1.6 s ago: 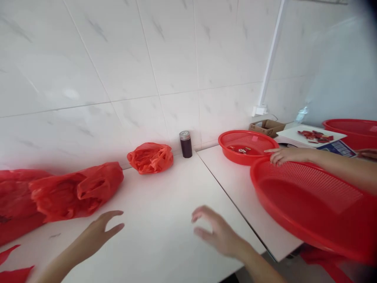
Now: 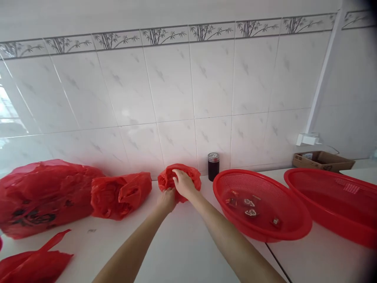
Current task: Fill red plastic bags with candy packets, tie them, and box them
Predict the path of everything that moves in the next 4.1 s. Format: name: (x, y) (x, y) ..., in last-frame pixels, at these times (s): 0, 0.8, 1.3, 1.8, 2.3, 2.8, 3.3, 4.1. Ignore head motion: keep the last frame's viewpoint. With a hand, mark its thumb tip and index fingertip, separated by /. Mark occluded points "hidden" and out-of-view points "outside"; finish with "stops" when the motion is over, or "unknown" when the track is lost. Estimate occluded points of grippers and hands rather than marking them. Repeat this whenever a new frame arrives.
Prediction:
red plastic bag: hidden hidden hidden (178, 185) (187, 195) (200, 264) (224, 267) outside
bundle of red plastic bags: (179, 181) (179, 180) (185, 178) (182, 182) (170, 184) stops
left hand: (179, 196)/(176, 193) (185, 197)/(185, 189) (186, 208)/(188, 196) unknown
right hand: (176, 179)/(173, 171) (179, 181)/(176, 182) (184, 184)/(181, 174) (171, 182)/(170, 186) (215, 171)/(219, 181) (208, 267)/(210, 276) (259, 267)/outside outside/(227, 268)

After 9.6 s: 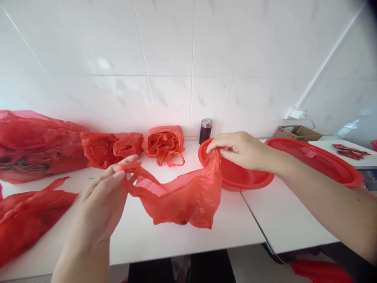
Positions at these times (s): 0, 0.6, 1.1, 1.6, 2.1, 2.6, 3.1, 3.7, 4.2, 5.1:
red plastic bag: (183, 198) (174, 203) (160, 189) (169, 192) (154, 196) (151, 189) (162, 190) (163, 189) (159, 192) (124, 206)
left hand: (123, 169)/(131, 171) (180, 165)/(172, 172) (159, 147)/(164, 156) (151, 173)/(159, 171) (131, 197)/(140, 197) (142, 174)/(147, 171) (148, 184)/(153, 176) (150, 181)/(153, 178) (133, 187)/(136, 195) (127, 187)/(120, 194)
right hand: (223, 150)/(209, 155) (163, 152)/(144, 149) (168, 163)/(164, 165) (166, 155)/(157, 153) (179, 162)/(182, 168) (159, 173)/(163, 170) (174, 174)/(173, 173) (175, 172)/(175, 172) (181, 166)/(184, 173) (178, 166)/(180, 167)

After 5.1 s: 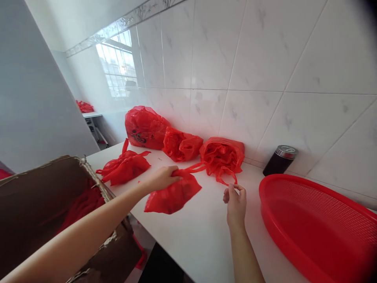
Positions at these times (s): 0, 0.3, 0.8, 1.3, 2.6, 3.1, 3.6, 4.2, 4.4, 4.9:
red plastic bag: (174, 193) (133, 181) (128, 166) (142, 168) stops
red plastic bag: hidden hidden hidden hidden hidden hidden (220, 151) (206, 180) (216, 187) (219, 205)
red plastic basket: outside outside outside outside outside (307, 220) (308, 215) stops
left hand: (181, 178)/(174, 180) (147, 169)/(141, 174) (144, 174)/(146, 165) (168, 191)/(175, 182) (286, 224)/(285, 215) (219, 161)/(224, 160) (222, 141)/(221, 141) (196, 166)/(195, 167) (189, 171)/(188, 171) (194, 201)/(201, 194)
right hand: (231, 185)/(232, 188) (217, 190)/(218, 193) (213, 192)/(214, 195) (231, 219)/(227, 217) unknown

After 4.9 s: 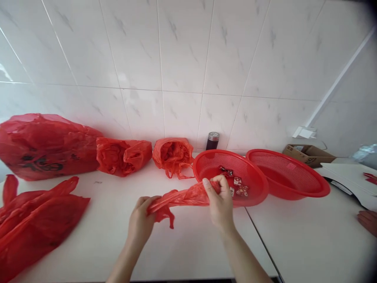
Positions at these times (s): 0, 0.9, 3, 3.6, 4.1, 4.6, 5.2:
red plastic bag: (180, 200) (174, 225) (209, 233) (196, 234) hidden hidden (179, 235)
left hand: (157, 210)/(162, 199) (163, 209)/(162, 210) (178, 218)/(177, 211) (180, 227)/(174, 209) unknown
right hand: (206, 180)/(213, 191) (197, 232)/(189, 225) (226, 188)/(226, 180) (206, 213)/(199, 209) (220, 182)/(219, 171) (215, 182)/(211, 177) (198, 233)/(193, 213)

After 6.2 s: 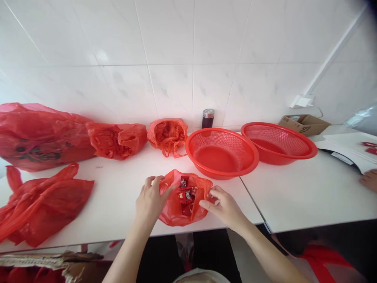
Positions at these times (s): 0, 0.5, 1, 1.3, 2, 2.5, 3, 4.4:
red plastic bag: (184, 199) (183, 186) (174, 183) (171, 189) (163, 187) (153, 177) (172, 167) (157, 183)
left hand: (168, 187)/(164, 180) (154, 164)/(154, 171) (128, 154)/(130, 160) (136, 176)/(150, 177) (123, 149)/(136, 146) (145, 136)/(152, 139) (174, 189)/(170, 180) (167, 148)/(171, 157)
right hand: (201, 204)/(203, 201) (220, 161)/(215, 165) (198, 137)/(190, 136) (199, 141)/(192, 142) (201, 138)/(198, 141) (150, 157)/(147, 145) (156, 124)/(153, 131) (139, 145)/(137, 137)

